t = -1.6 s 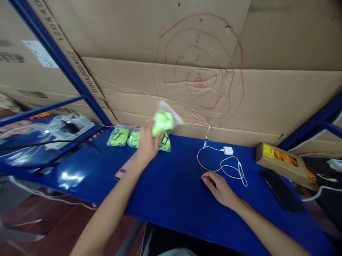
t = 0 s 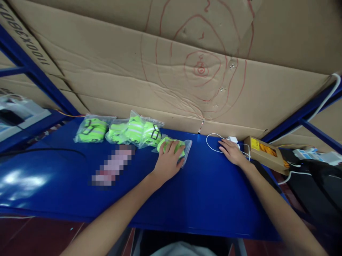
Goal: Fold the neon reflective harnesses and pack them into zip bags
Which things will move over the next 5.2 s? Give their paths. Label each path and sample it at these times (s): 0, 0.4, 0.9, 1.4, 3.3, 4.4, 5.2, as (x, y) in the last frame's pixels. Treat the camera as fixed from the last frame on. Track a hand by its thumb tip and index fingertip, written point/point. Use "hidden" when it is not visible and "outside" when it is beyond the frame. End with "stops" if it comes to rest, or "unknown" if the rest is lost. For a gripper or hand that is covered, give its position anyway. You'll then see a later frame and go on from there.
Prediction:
clear zip bag: (174, 149) (180, 154) (185, 155) (187, 154) (186, 147) (211, 135) (234, 131)
neon reflective harness: (172, 148) (178, 152) (183, 155) (185, 154) (186, 149) (208, 142) (214, 149)
left hand: (182, 158)/(185, 148) (188, 162)/(191, 156) (200, 175)/(192, 172) (194, 169)/(193, 171) (185, 149)/(188, 148) (160, 142)/(146, 129) (165, 143)/(157, 129)
right hand: (220, 147)/(218, 142) (196, 165)/(194, 164) (197, 169)/(197, 172) (197, 168)/(200, 173) (200, 136)/(200, 137) (223, 122)/(222, 121) (255, 111)/(256, 113)

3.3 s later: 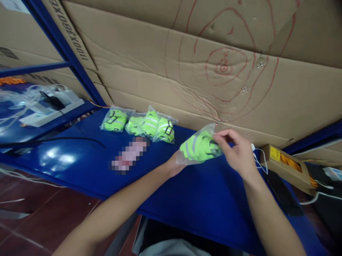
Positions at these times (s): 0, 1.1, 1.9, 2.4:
clear zip bag: (199, 146) (227, 137) (255, 135) (248, 120)
neon reflective harness: (199, 148) (223, 144) (229, 152) (216, 170)
left hand: (198, 148)/(200, 147) (173, 138)/(161, 123) (178, 139)/(172, 125) (205, 175)/(211, 164)
right hand: (216, 137)/(216, 138) (243, 124)/(242, 123) (286, 115)/(286, 117) (286, 120)/(286, 121)

